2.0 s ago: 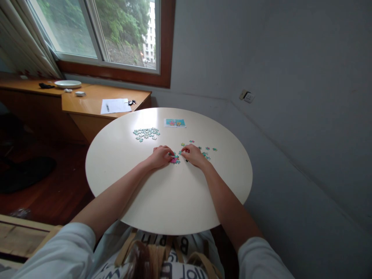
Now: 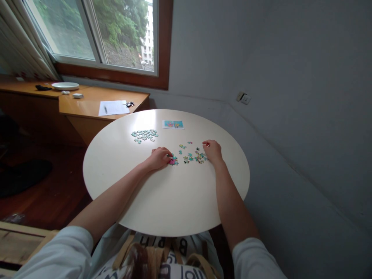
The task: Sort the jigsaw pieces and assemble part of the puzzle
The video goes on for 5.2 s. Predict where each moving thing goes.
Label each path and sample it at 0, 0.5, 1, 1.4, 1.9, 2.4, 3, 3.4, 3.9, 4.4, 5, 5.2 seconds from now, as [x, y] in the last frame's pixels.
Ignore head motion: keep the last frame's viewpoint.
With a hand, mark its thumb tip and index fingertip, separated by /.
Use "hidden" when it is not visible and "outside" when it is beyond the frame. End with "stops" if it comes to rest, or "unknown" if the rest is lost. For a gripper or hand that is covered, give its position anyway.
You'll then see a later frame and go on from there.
teal jigsaw piece: hidden hidden hidden hidden [205, 159] [202, 149] [175, 154] [175, 155] stops
right hand: [204, 145]/[201, 144] [204, 154]/[204, 153] [202, 152]/[201, 151] [200, 153]/[200, 151] [207, 162]/[206, 159] [201, 149]/[202, 148] [176, 153]/[175, 153] stops

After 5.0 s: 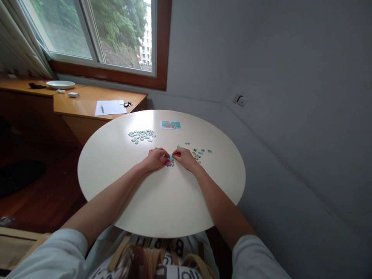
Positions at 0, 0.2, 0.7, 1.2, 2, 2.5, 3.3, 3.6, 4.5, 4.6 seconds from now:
right hand: [173, 156]/[171, 157] [174, 156]/[171, 157] [180, 150]/[179, 150] [181, 149]/[179, 150] [181, 150]/[179, 150] [180, 150]/[178, 150] [184, 149]/[181, 150] [192, 150]/[190, 151] [185, 156]/[187, 155] [185, 156]/[186, 155]

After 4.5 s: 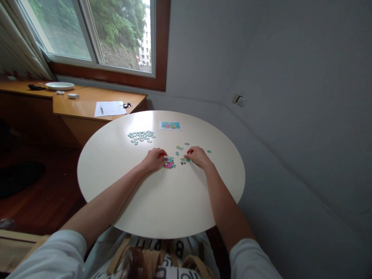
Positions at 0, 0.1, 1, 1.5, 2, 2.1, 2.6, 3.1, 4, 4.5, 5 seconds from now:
right hand: [185, 156]/[187, 155] [185, 156]/[186, 155] [190, 152]/[187, 152] [178, 155]/[176, 152] [178, 155]/[176, 151] [178, 156]/[176, 151] [178, 155]/[178, 153] [178, 156]/[176, 153] stops

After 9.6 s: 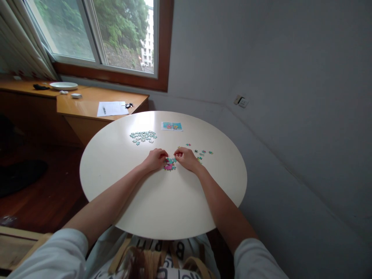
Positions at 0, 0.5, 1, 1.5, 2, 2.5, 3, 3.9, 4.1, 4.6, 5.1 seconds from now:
partly assembled pink and teal puzzle section: [170, 165] [170, 165] [172, 163] hidden hidden hidden hidden hidden hidden [166, 158] [167, 160]
left hand: [164, 157]/[168, 158] [163, 157]/[168, 158] [175, 162]/[176, 151] [167, 157]/[170, 150] [171, 161]/[171, 152] [169, 150]/[167, 135] [171, 159]/[171, 148] [172, 162]/[172, 153] [172, 161]/[173, 153] [162, 152]/[164, 148] [164, 156]/[165, 155]
right hand: [177, 157]/[174, 157] [177, 159]/[173, 160] [181, 149]/[180, 149] [182, 149]/[181, 150] [183, 149]/[181, 149] [185, 148]/[183, 148] [188, 151]/[186, 151] [188, 157]/[190, 154] [188, 157]/[191, 153] [189, 154]/[191, 155] [188, 157]/[191, 154]

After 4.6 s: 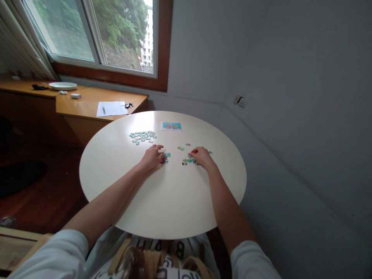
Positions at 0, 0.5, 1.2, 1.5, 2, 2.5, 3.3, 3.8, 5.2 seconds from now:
partly assembled pink and teal puzzle section: [166, 158] [167, 160] [169, 161] [169, 161] [169, 162] stops
teal patterned jigsaw piece: hidden hidden hidden hidden [190, 156] [189, 156] [176, 156] stops
left hand: [162, 152]/[164, 148] [164, 156]/[165, 155] [166, 157]/[167, 156] [166, 157]/[167, 156] [166, 157]/[167, 157] stops
right hand: [189, 154]/[191, 154] [188, 157]/[190, 154] [189, 155]/[188, 153] [189, 155]/[188, 152] [196, 150]/[193, 148] [189, 157]/[190, 157] [177, 154]/[175, 153] [176, 155]/[174, 155] [176, 157]/[174, 156]

